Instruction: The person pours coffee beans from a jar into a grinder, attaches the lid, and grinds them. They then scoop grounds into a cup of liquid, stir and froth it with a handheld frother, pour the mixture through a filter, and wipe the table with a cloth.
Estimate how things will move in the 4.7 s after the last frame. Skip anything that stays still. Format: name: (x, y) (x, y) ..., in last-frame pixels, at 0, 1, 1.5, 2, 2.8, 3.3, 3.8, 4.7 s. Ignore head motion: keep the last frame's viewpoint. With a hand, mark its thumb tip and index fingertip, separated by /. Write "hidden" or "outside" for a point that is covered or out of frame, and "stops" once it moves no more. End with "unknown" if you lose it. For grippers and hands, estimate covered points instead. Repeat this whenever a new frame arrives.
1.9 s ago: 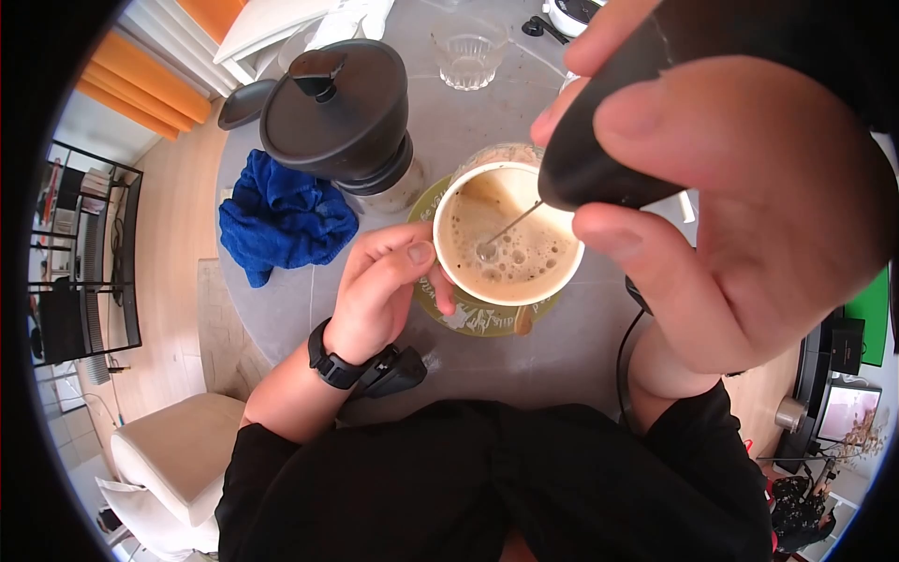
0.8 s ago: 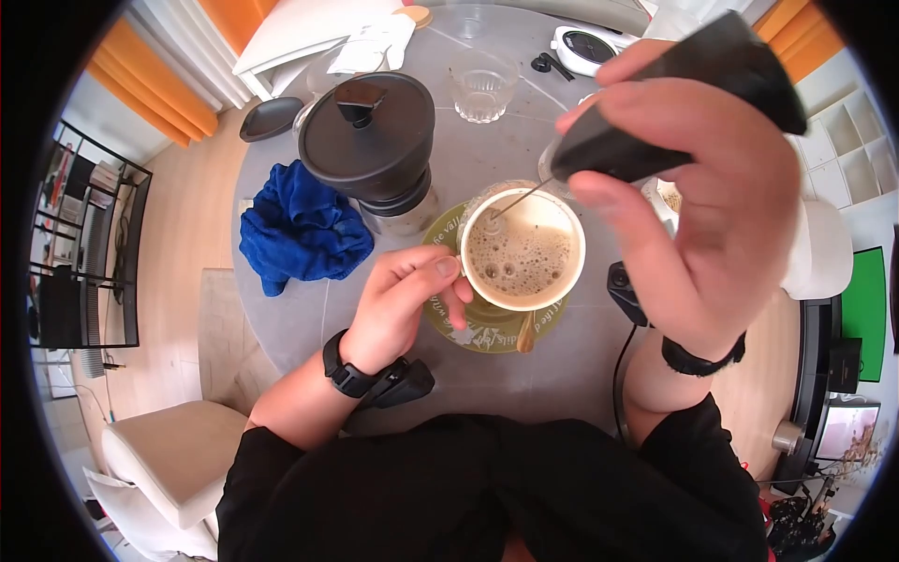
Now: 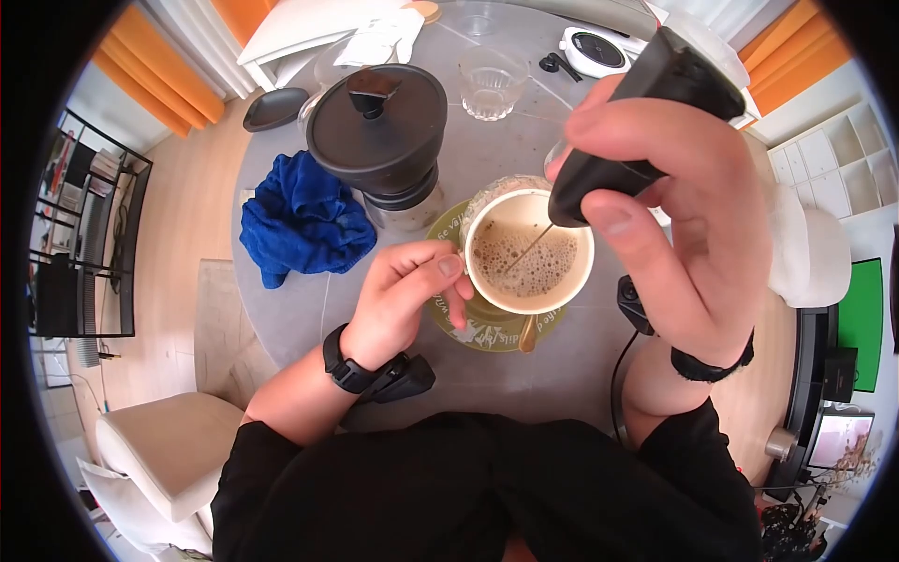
black handheld milk frother: (639, 124) (633, 128) (637, 124) (632, 131) (637, 129) (650, 125) (655, 125) (657, 150)
right hand: (581, 206)/(585, 122) (558, 241)/(591, 210) (549, 243)/(577, 193) (552, 232)/(581, 188) (559, 234)/(585, 180) (570, 238)/(582, 167) (579, 235)/(600, 159) (560, 259)/(593, 217)

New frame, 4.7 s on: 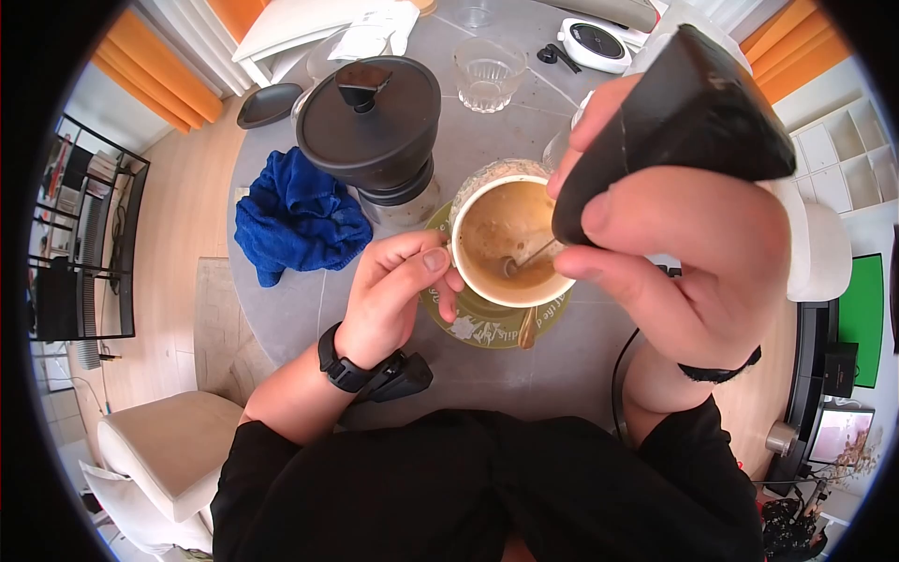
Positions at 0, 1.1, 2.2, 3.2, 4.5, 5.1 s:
cream floral mug with green handle: (514, 237) (502, 242) (511, 228) (520, 240) (530, 250) (529, 250)
black handheld milk frother: (663, 138) (621, 127) (648, 119) (648, 112) (653, 109) (642, 123)
left hand: (433, 250)/(454, 284) (429, 245)/(462, 269) (420, 235)/(462, 259) (431, 236)/(455, 281) (447, 237)/(417, 302) (452, 249)/(433, 314)
right hand: (560, 255)/(595, 209) (509, 254)/(517, 215) (567, 241)/(573, 231) (559, 219)/(574, 201) (564, 220)/(574, 188) (564, 244)/(574, 207)

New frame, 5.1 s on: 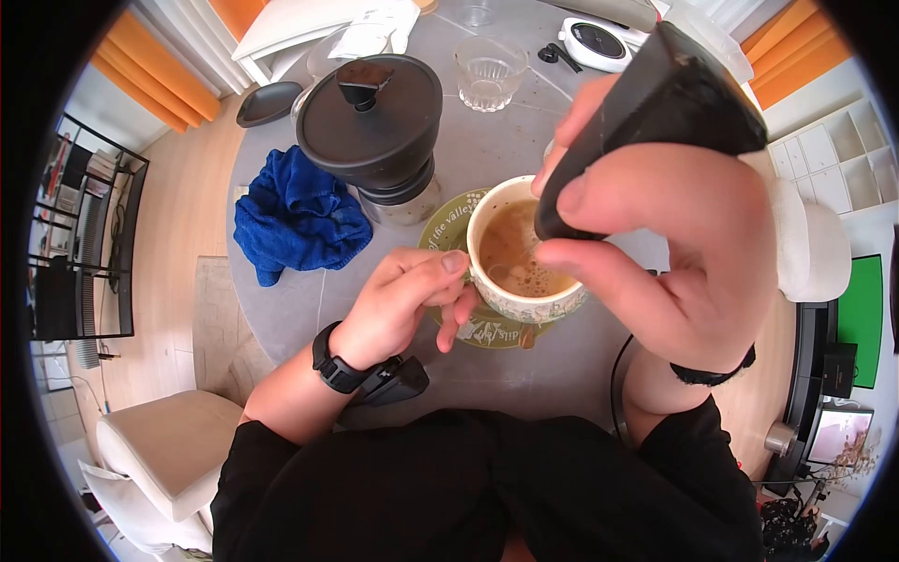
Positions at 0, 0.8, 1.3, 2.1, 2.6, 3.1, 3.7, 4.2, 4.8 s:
cream floral mug with green handle: (528, 250) (539, 259) (537, 257) (522, 232) (514, 220) (511, 217) (562, 246) (647, 236) (658, 223)
black handheld milk frother: (643, 124) (707, 116) (749, 324) (693, 319) (684, 304) (676, 290) stops
white coffee filter with grounds: hidden (619, 125) (619, 125) (619, 125) (619, 125) (632, 162) (674, 299) (664, 294) (671, 297)
ribbed clear glass tumbler: hidden hidden (586, 165) (586, 165) (586, 165) (594, 198) (633, 314) stops
left hand: (452, 249)/(432, 314) (466, 264)/(464, 314) (466, 265)/(476, 301) (450, 244)/(468, 281) (436, 235)/(454, 274) (435, 231)/(422, 287) (470, 268)/(486, 314) (608, 279)/(586, 320) (619, 288)/(599, 302)
right hand: (564, 244)/(575, 208) (605, 204)/(610, 153) (728, 349)/(816, 311) (682, 334)/(706, 338) (618, 213)/(666, 167) (594, 203)/(656, 139) (626, 341)/(699, 254) (625, 325)/(685, 252) (637, 331)/(690, 259)

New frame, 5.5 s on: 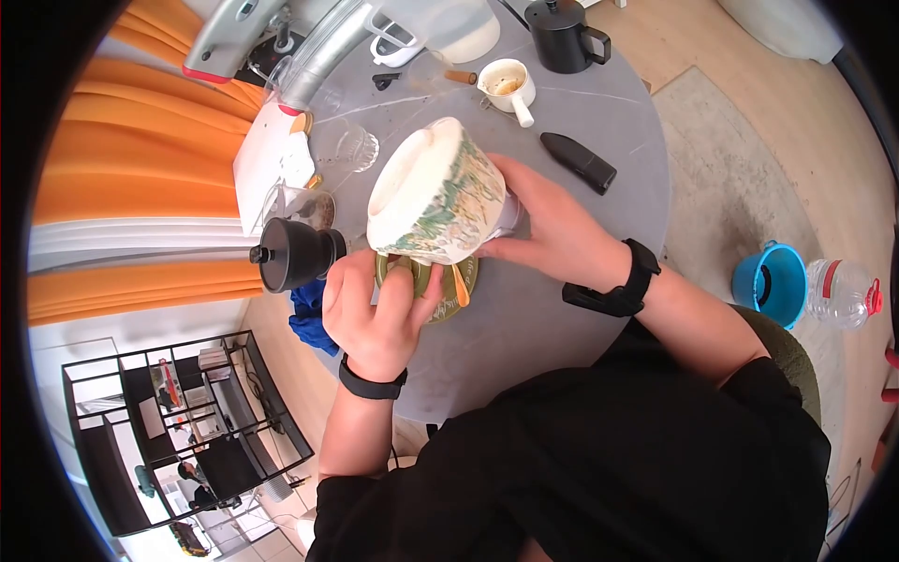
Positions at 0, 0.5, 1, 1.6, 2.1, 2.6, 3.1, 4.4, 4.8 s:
cream floral mug with green handle: (437, 192) (444, 191) (378, 200) (398, 268) (390, 266) stops
black handheld milk frother: (579, 162) (579, 162) (579, 162) (579, 162) (579, 162) (579, 162) (564, 153) (416, 129) (421, 138)
white coffee filter with grounds: (507, 215) (491, 209) (475, 203) (480, 201) (478, 204) (490, 201) stops
ribbed clear glass tumbler: (517, 228) (515, 224) (513, 221) (492, 227) (496, 228) (498, 227) (498, 227) (493, 231) (491, 231)
left hand: (427, 267)/(402, 268) (425, 261)/(401, 261) (353, 259)/(370, 264) (368, 298)/(390, 312) (365, 305)/(364, 307) outside (212, 508)/(200, 526) (491, 249)/(453, 174) (491, 250)/(453, 174)
right hand: (479, 252)/(474, 164) (479, 251)/(473, 164) (478, 256)/(468, 167) (480, 257)/(464, 168) (490, 251)/(445, 160) (505, 241)/(465, 156) (578, 176)/(580, 149) (440, 182)/(374, 166) (441, 203)/(372, 190)

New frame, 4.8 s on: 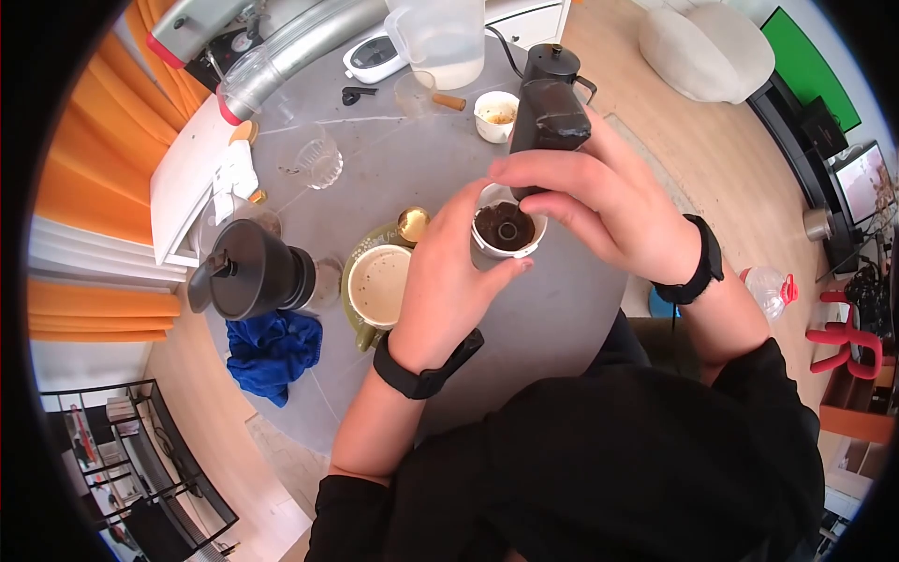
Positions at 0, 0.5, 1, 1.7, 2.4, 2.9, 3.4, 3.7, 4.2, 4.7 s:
black handheld milk frother: (545, 135) (538, 153) (539, 164) (547, 168) (560, 161) (644, 151) (678, 182) (694, 166) (586, 200) (562, 236)
left hand: (520, 263)/(490, 186) (520, 267)/(497, 187) (519, 269)/(499, 185) (517, 269)/(503, 187) (517, 268)/(504, 186) (522, 266)/(503, 187) (524, 266)/(508, 188) (521, 261)/(490, 185) stops
right hand: (530, 203)/(490, 172) (520, 221)/(492, 195) (525, 238)/(494, 214) (532, 243)/(501, 221) (542, 229)/(518, 221) (596, 207)/(598, 170) (636, 217)/(711, 133) (694, 187)/(723, 141) (597, 217)/(607, 189) (535, 282)/(510, 185)

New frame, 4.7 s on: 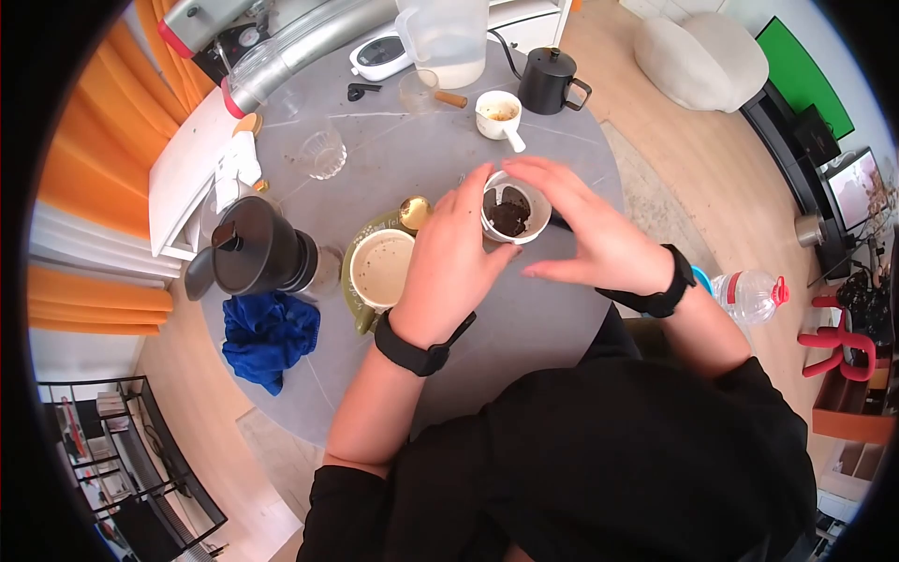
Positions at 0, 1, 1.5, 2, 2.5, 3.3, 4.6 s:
white coffee filter with grounds: (514, 208) (497, 101) stops
ribbed clear glass tumbler: (496, 243) (488, 236) (488, 236) (488, 236) (488, 236) (513, 220) (443, 239)
left hand: (509, 247)/(492, 170) (401, 256)/(363, 189) (358, 211)/(351, 258) (368, 268)/(372, 261) (346, 280)/(336, 282) (336, 282)/(322, 255) (374, 319)/(373, 332)
right hand: (533, 262)/(512, 168) (490, 109)/(492, 56) (529, 200)/(532, 130) (454, 302)/(383, 255) (508, 233)/(499, 201) (505, 260)/(510, 181) (467, 275)/(418, 197)

